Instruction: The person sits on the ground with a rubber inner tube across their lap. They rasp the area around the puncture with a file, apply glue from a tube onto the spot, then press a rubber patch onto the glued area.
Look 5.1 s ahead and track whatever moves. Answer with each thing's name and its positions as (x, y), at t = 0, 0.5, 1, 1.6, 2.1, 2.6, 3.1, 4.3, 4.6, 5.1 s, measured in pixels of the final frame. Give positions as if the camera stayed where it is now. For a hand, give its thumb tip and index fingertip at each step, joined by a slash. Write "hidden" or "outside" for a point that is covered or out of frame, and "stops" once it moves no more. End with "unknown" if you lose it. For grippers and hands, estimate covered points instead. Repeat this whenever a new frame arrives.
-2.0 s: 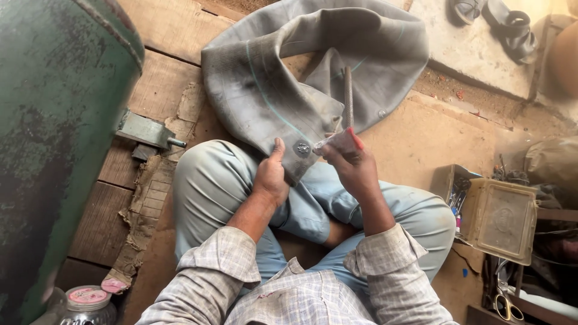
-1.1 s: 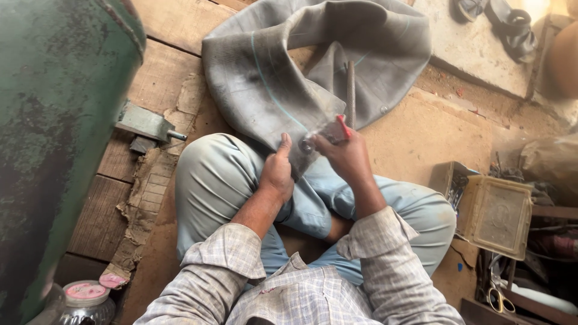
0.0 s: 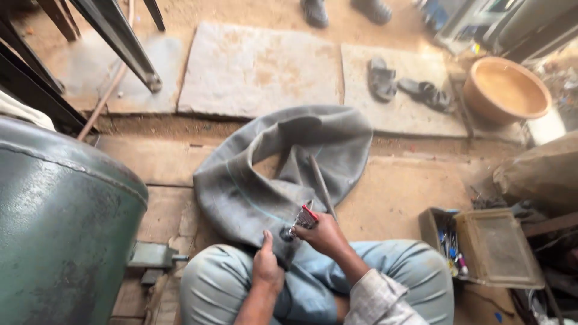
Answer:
right hand: (294, 229)/(300, 231) (286, 231)/(294, 213) (288, 227)/(293, 225) (287, 233)/(291, 233) (287, 233)/(292, 229) (289, 225)/(294, 224) (290, 230)/(296, 228) (293, 222)/(297, 221) (290, 224)/(294, 221) (291, 232)/(297, 229)

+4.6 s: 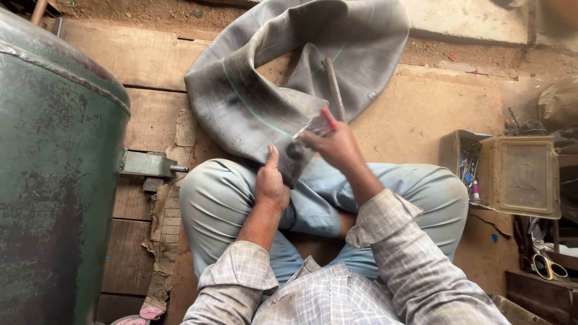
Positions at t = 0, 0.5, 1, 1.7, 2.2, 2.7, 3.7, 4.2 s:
red and white glue tube: (317, 125) (314, 134) (314, 137) (323, 127) (311, 131) (320, 128) (322, 131) (317, 129)
right hand: (300, 138)/(304, 135) (301, 147)/(308, 145) (302, 147)/(309, 146) (306, 142)/(313, 141) (296, 145)/(304, 142) (304, 143)/(312, 143) (307, 143)/(313, 134) (303, 145)/(312, 145)

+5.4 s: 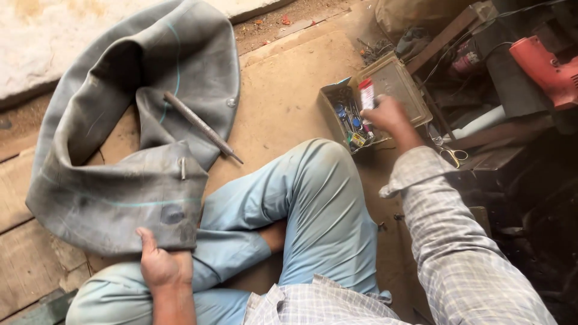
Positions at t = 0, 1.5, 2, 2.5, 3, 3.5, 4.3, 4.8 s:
plastic box with hinged lid: (372, 107) (372, 107) (357, 110) (345, 114) (368, 106) (368, 113) stops
small round rubber patch: hidden hidden hidden (308, 131) (329, 123) hidden hidden hidden
left hand: (137, 226)/(157, 204) (132, 223)/(148, 205) (128, 223)/(144, 204) (124, 229)/(143, 207) (120, 231)/(137, 211) (148, 254)/(147, 250) (53, 223)/(57, 220) (46, 230)/(39, 229)
right hand: (364, 114)/(373, 106) (359, 112)/(358, 114) (429, 82)/(424, 91) (305, 129)/(308, 132) (328, 117)/(332, 121) (322, 133)/(327, 129) (339, 132)/(338, 130) (339, 146)/(342, 141)

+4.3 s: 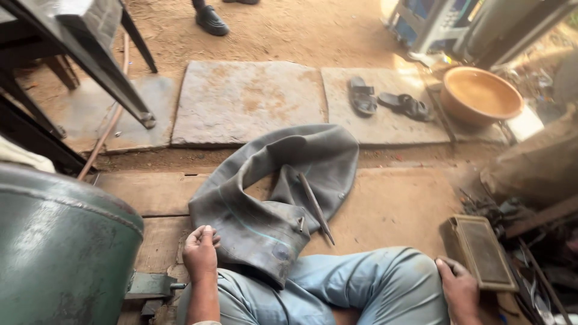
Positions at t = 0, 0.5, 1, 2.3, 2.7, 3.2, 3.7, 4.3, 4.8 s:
small round rubber patch: hidden hidden (335, 241) (322, 251) (321, 258) (323, 259) (321, 259) (318, 260) (313, 267)
left hand: (207, 227)/(207, 226) (209, 228)/(203, 226) (297, 235)/(297, 221) (307, 255)/(311, 254) (319, 267)/(321, 262) (321, 269)/(323, 264) (320, 269)/(321, 263) (314, 268)/(315, 269) (311, 271)/(312, 272)
right hand: (440, 262)/(439, 260) (439, 274)/(442, 271) (348, 242)/(337, 240) (330, 248)/(327, 242) (328, 257)/(319, 248) (332, 257)/(322, 251) (329, 257)/(321, 251) (323, 261)/(319, 253) (320, 265)/(314, 265)

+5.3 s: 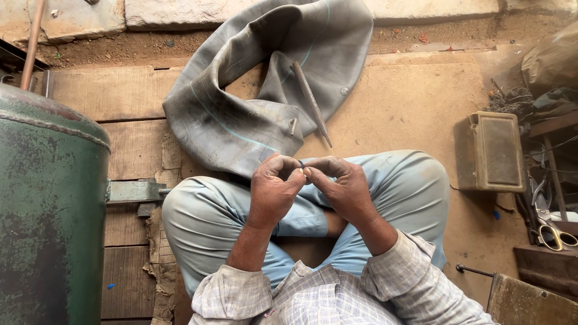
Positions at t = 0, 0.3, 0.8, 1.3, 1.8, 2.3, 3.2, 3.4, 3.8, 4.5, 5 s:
small round rubber patch: (302, 166) (306, 170) (287, 161) (300, 166) (303, 167) (308, 167) (301, 136) (302, 138) (302, 143) (280, 135) (280, 135)
left hand: (304, 170)/(302, 171) (305, 172)/(303, 174) (283, 170)/(283, 170) (293, 171)/(293, 172) (297, 170)/(296, 168) (302, 172)/(300, 172) (279, 142)/(280, 133) (288, 140)/(286, 127) (296, 143)/(291, 125) (274, 134)/(266, 121) (274, 135)/(268, 122)
right hand: (307, 174)/(306, 169) (312, 165)/(310, 166) (411, 116)/(402, 118) (446, 97)/(386, 84) (341, 141)/(326, 143) (315, 162)/(310, 161) (309, 138)/(306, 130) (310, 138)/(306, 130) (312, 141)/(306, 132) (382, 103)/(330, 96) (313, 140)/(306, 131)

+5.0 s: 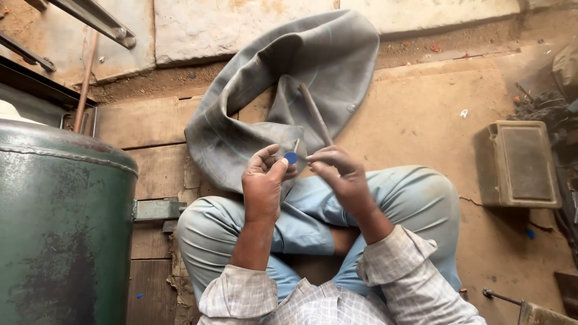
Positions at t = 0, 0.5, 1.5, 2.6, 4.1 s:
small round rubber patch: (290, 158) (299, 163) (305, 165) (310, 171) (334, 157)
left hand: (284, 159)/(279, 147) (294, 163)/(289, 148) (302, 167)/(295, 144) (306, 172)/(297, 152) (199, 148)/(196, 143)
right hand: (318, 164)/(312, 155) (309, 164)/(301, 159) (310, 166)/(308, 165) (314, 166)/(311, 166) (338, 153)/(336, 152)

